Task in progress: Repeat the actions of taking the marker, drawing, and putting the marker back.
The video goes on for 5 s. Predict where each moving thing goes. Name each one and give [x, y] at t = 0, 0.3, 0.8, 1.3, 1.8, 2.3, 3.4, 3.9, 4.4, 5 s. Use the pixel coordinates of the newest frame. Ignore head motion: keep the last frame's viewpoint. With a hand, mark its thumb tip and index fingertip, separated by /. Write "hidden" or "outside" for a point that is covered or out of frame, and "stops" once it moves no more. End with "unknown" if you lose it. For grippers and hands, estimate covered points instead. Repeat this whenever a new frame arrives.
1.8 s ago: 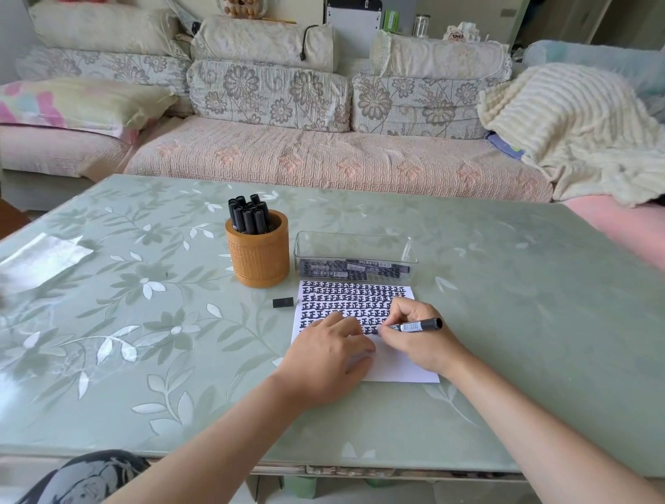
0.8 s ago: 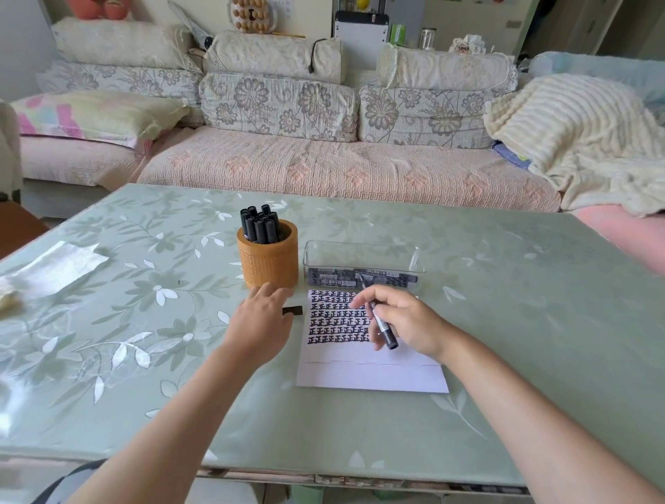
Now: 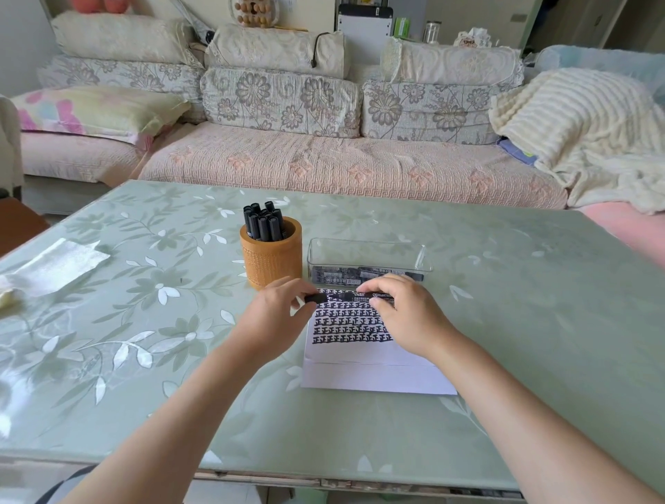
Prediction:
black marker: [366, 296] [356, 306] [347, 311] [330, 263] [297, 204] [290, 222] hidden hidden hidden hidden
black marker cap: [316, 298] [323, 307] [327, 309] [318, 250] [303, 182] hidden hidden hidden hidden hidden
black marker: hidden hidden hidden hidden hidden hidden hidden [344, 252] [325, 289] [339, 285]
left hand: [311, 302]/[317, 296] [319, 308]/[329, 304] [321, 304]/[327, 305] [273, 238]/[277, 218] [280, 233]/[254, 196] [288, 213]/[281, 179] [309, 304]/[316, 294] [311, 298]/[317, 288] [307, 289]/[310, 286] [319, 291]/[317, 294]
right hand: [375, 299]/[357, 290] [364, 311]/[350, 300] [343, 313]/[346, 319] [330, 268]/[322, 263] [293, 204]/[293, 199] [285, 219]/[286, 229] [367, 256]/[372, 272] [341, 246]/[349, 253] [329, 297]/[327, 281] [339, 268]/[333, 272]

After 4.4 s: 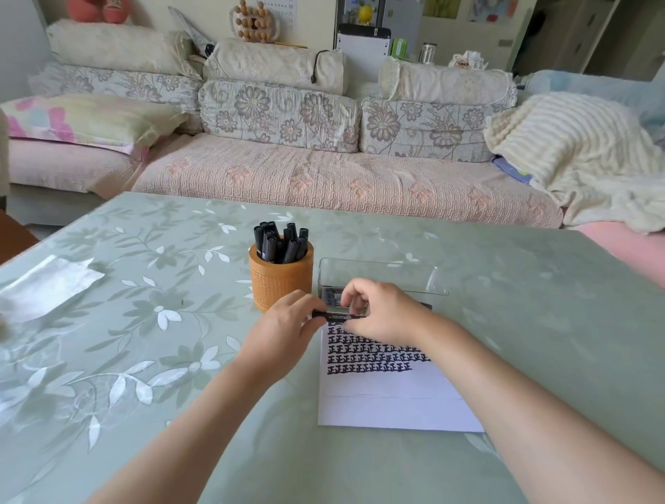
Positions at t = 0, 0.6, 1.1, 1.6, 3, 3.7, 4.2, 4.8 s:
black marker: [341, 315] [357, 311] [381, 338] [393, 340] [457, 347] [458, 360] stops
black marker cap: hidden [366, 277] [362, 335] [379, 339] [363, 350] hidden hidden hidden
left hand: [322, 315]/[325, 311] [337, 319]/[334, 321] [364, 343]/[366, 330] [376, 339]/[365, 354] [419, 397]/[421, 396] stops
right hand: [345, 324]/[343, 306] [356, 293]/[350, 297] [378, 339]/[388, 355] [403, 342]/[393, 333] [435, 343]/[430, 336] [421, 360]/[440, 363] [426, 366]/[443, 366] [425, 368]/[441, 368]

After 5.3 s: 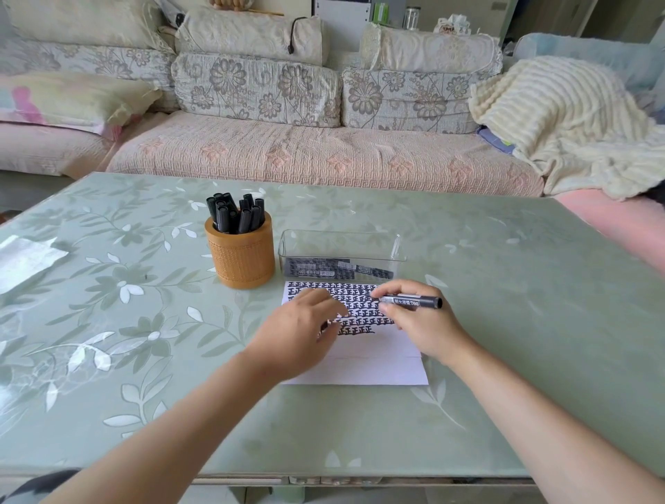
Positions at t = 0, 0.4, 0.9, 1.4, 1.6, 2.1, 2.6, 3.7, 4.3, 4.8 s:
black marker: [407, 300] [382, 298] [362, 293] [342, 301] [337, 304] [305, 285] [284, 189] [249, 210] hidden hidden
black marker cap: [324, 326] [315, 323] [306, 295] [312, 301] [313, 305] [285, 285] [297, 166] hidden hidden hidden
left hand: [336, 321]/[344, 315] [320, 324]/[323, 319] [307, 297]/[314, 292] [315, 299]/[320, 298] [311, 303]/[305, 309] [288, 284]/[296, 279] [233, 221]/[205, 185] [241, 218]/[224, 186] [289, 284]/[297, 277] [287, 292]/[296, 286]
right hand: [382, 304]/[374, 297] [389, 292]/[358, 287] [365, 298]/[354, 287] [342, 313]/[336, 296] [329, 309]/[329, 301] [307, 287]/[295, 281] [283, 185]/[285, 182] [266, 209]/[247, 199] [351, 251]/[363, 272] [350, 246]/[353, 250]

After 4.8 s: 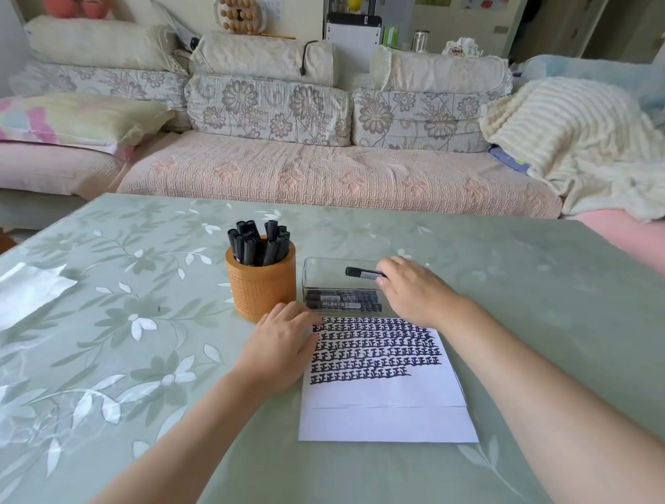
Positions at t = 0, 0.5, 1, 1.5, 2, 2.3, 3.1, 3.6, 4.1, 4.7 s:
black marker: [372, 275] [336, 324] [342, 296] [346, 322] [365, 361] [366, 352] [378, 340] [374, 340] [397, 324] [440, 343]
black marker cap: hidden [358, 326] [358, 280] [329, 314] [350, 361] [348, 354] [361, 340] [355, 341] [290, 336] [294, 343]
left hand: [314, 330]/[321, 321] [320, 331]/[323, 312] [321, 323]/[320, 318] [326, 323]/[332, 297] [349, 361]/[344, 357] [349, 356]/[337, 366] [359, 341]/[352, 352] [350, 343]/[343, 351] [298, 332]/[293, 326] [384, 368]/[387, 366]
right hand: [379, 278]/[381, 282] [352, 329]/[339, 317] [335, 298]/[337, 298] [346, 321]/[338, 326] [370, 361]/[389, 382] [368, 353]/[375, 356] [378, 340]/[371, 334] [372, 341]/[375, 347] [403, 326]/[382, 309] [416, 348]/[409, 337]

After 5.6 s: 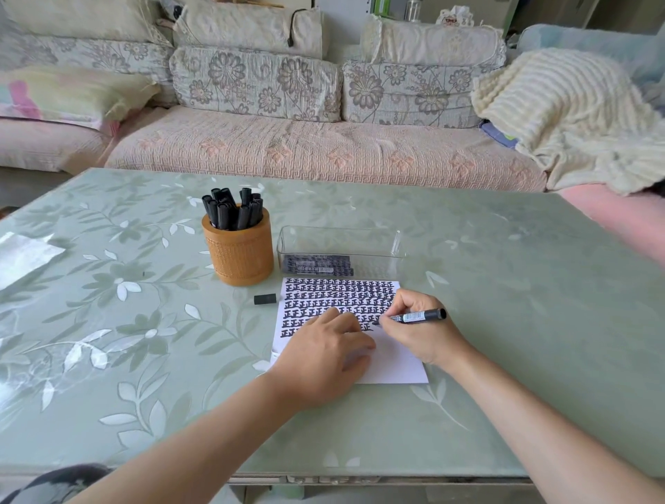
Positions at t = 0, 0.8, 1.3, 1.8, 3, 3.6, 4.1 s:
black marker: [417, 317] [418, 319] [421, 317] [400, 291] [329, 284] [314, 293] [294, 286]
black marker cap: [265, 299] [265, 299] [265, 299] [265, 299] [281, 287] [290, 295] [277, 283]
left hand: [367, 354]/[375, 349] [368, 354]/[374, 347] [369, 353]/[375, 347] [338, 316]/[344, 315] [280, 289]/[288, 283] [289, 297]/[292, 296] [276, 279]/[281, 280]
right hand: [383, 320]/[395, 324] [386, 322]/[397, 324] [390, 324]/[402, 324] [381, 289]/[366, 279] [338, 287]/[323, 282] [312, 299]/[306, 290] [295, 287]/[287, 281]

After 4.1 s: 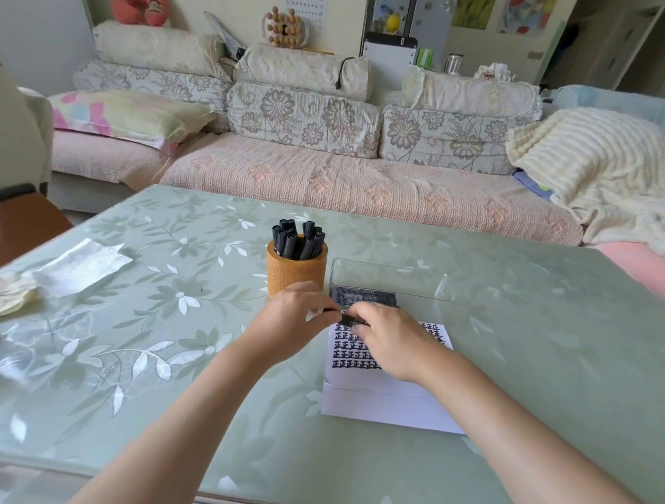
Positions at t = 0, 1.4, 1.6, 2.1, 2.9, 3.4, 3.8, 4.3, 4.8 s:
black marker: [352, 320] [317, 233] [317, 237] [314, 243] hidden hidden hidden hidden hidden
black marker cap: [337, 316] [318, 216] [318, 225] hidden hidden hidden hidden hidden hidden
black marker: hidden hidden hidden hidden hidden [352, 288] [357, 282] [367, 311] [401, 309]
left hand: [338, 312]/[341, 313] [292, 244]/[283, 219] [308, 253]/[285, 220] [302, 246]/[291, 210] [301, 247]/[304, 223] [332, 325]/[340, 311] [335, 326]/[341, 308] [343, 322]/[349, 304] [386, 340]/[380, 331]
right hand: [352, 321]/[343, 314] [319, 229]/[317, 211] [317, 235]/[316, 218] [323, 240]/[311, 221] [343, 260]/[336, 232] [368, 279]/[369, 289] [370, 278]/[361, 277] [380, 314]/[366, 300] [402, 302]/[392, 304]

